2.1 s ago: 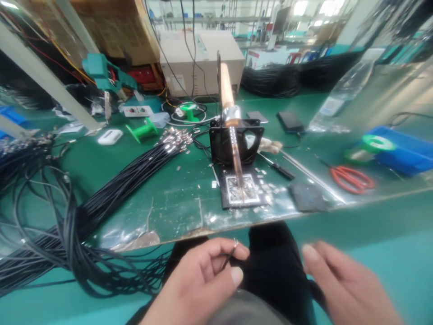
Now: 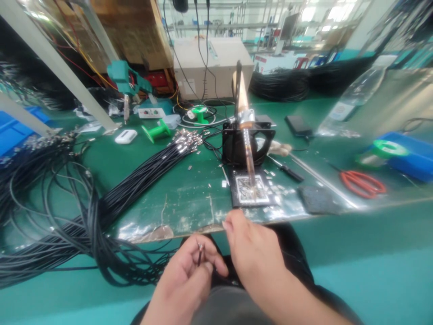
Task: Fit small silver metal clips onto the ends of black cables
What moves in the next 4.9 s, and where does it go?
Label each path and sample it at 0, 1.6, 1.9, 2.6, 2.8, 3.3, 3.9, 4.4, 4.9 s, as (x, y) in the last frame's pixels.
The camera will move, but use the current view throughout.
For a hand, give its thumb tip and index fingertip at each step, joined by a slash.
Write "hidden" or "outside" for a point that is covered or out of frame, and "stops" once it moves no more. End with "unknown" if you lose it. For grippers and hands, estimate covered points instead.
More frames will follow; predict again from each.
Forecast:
black cable with stripped end: (200, 255) (213, 256) (220, 259) (237, 270) (232, 262) (224, 251) (231, 258) (228, 258) (224, 251)
thin silver solder wire: hidden hidden hidden hidden (256, 263) (266, 252) (254, 259) (258, 258) (271, 252)
left hand: (217, 266)/(217, 262) (242, 249)/(240, 246) (246, 252)/(247, 265) (262, 275)/(271, 285) (255, 259)/(254, 277) (248, 245)/(250, 253) (255, 262)/(257, 268) (254, 257)/(256, 268) (253, 247)/(252, 252)

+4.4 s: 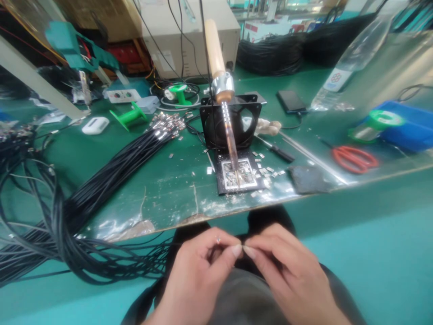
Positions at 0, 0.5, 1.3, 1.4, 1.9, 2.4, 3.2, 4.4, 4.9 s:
black cable with stripped end: (212, 249) (206, 243) (212, 246) (213, 247) (216, 243) (226, 230) (238, 209) (237, 202) (236, 202)
small silver metal clip: hidden (238, 237) (239, 235) (240, 235) (244, 233) (254, 221) (245, 207) (243, 199) (242, 199)
thin silver solder wire: (243, 246) (256, 240) (243, 258) (243, 257) (251, 250) (257, 236) (251, 217) (248, 209) (248, 209)
left hand: (239, 245)/(241, 255) (237, 237)/(236, 241) (236, 237)/(240, 235) (236, 237)/(242, 235) (244, 243)/(240, 230) (235, 225)/(235, 229) (242, 204)/(237, 217) (245, 200)/(233, 215) (245, 198)/(233, 213)
right hand: (250, 245)/(245, 253) (265, 241)/(262, 249) (255, 259)/(251, 259) (255, 259)/(252, 259) (261, 256)/(255, 256) (270, 246)/(265, 245) (261, 228)/(256, 230) (259, 220)/(252, 223) (258, 218)/(251, 220)

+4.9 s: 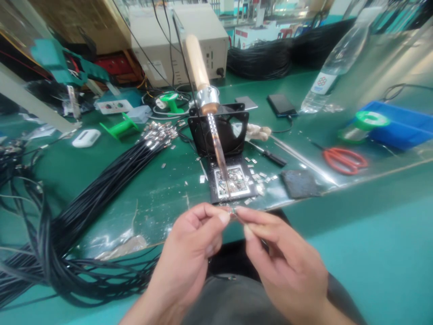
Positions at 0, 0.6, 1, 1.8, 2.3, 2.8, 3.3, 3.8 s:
black cable with stripped end: (228, 214) (229, 212) (228, 209) (229, 210) (229, 209) (229, 208) stops
thin silver solder wire: (240, 220) (241, 217) (240, 214) (240, 216) (240, 215) (240, 213) (240, 214) (240, 210)
left hand: (236, 210)/(226, 226) (236, 208)/(224, 222) (235, 204)/(224, 219) (235, 207)/(224, 220) (235, 204)/(225, 217) (235, 204)/(227, 216) (236, 204)/(225, 216) (235, 200)/(225, 214)
right hand: (251, 229)/(243, 232) (251, 226)/(243, 227) (250, 222)/(242, 224) (250, 224)/(242, 228) (249, 223)/(242, 226) (249, 220)/(242, 223) (250, 222)/(243, 225) (249, 216)/(242, 220)

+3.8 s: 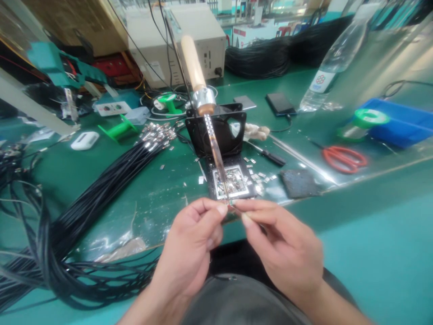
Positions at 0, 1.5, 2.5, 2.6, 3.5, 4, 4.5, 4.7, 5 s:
small silver metal clip: (233, 203) (231, 198) (231, 200) (231, 199) (231, 198) (232, 199) (249, 201) (235, 206) (233, 206)
right hand: (248, 217)/(240, 221) (245, 211)/(239, 215) (244, 210)/(238, 214) (244, 210)/(237, 213) (243, 208)/(236, 211) (243, 211)/(236, 214) (251, 198)/(249, 210) (238, 201)/(236, 214) (234, 201)/(237, 217)

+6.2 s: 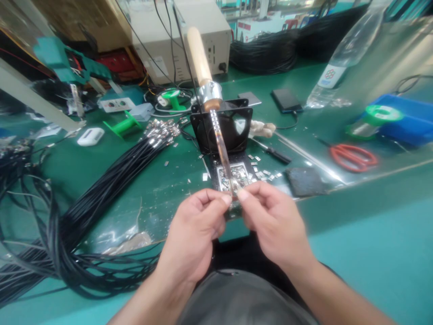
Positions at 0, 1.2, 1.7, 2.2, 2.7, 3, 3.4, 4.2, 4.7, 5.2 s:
black cable with stripped end: (231, 196) (239, 223) (244, 230) (244, 230) (245, 231) (243, 237) (245, 238) (244, 239) (241, 244) (241, 243)
small silver metal clip: (237, 192) (246, 220) (250, 227) (250, 228) (251, 229) (252, 233) (251, 235) (251, 237) (249, 239) (248, 239)
left hand: (236, 193)/(227, 203) (240, 220)/(241, 224) (246, 227)/(248, 236) (247, 227)/(246, 236) (246, 228)/(246, 238) (247, 237)/(247, 240) (248, 234)/(248, 248) (246, 240)/(243, 233) (244, 245)/(247, 238) (243, 242)/(242, 243)
right hand: (237, 190)/(240, 205) (248, 213)/(252, 234) (252, 222)/(258, 242) (253, 222)/(258, 242) (254, 224)/(260, 245) (253, 227)/(260, 250) (253, 231)/(263, 253) (253, 232)/(260, 256) (248, 232)/(258, 255) (247, 230)/(257, 254)

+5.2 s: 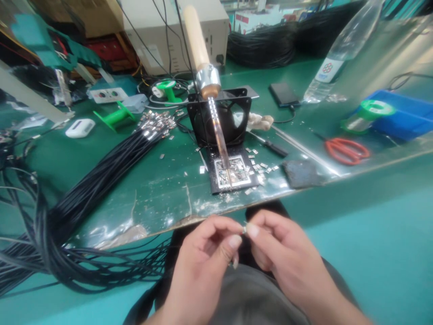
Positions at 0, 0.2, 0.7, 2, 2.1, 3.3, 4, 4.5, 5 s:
small silver metal clip: (245, 229) (245, 229) (246, 230) (248, 239) (248, 239) (248, 229) (248, 235) (246, 235) (245, 232)
left hand: (240, 232)/(240, 233) (242, 231)/(241, 232) (243, 233)/(236, 226) (239, 240)/(247, 248) (239, 239)/(248, 247) (242, 231)/(239, 235) (249, 234)/(238, 249) (248, 236)/(236, 249) (248, 233)/(234, 245)
right hand: (244, 221)/(254, 244) (245, 220)/(254, 243) (248, 222)/(255, 246) (257, 240)/(250, 249) (257, 239)/(251, 251) (247, 223)/(255, 246) (247, 232)/(260, 251) (246, 230)/(257, 250) (247, 227)/(253, 245)

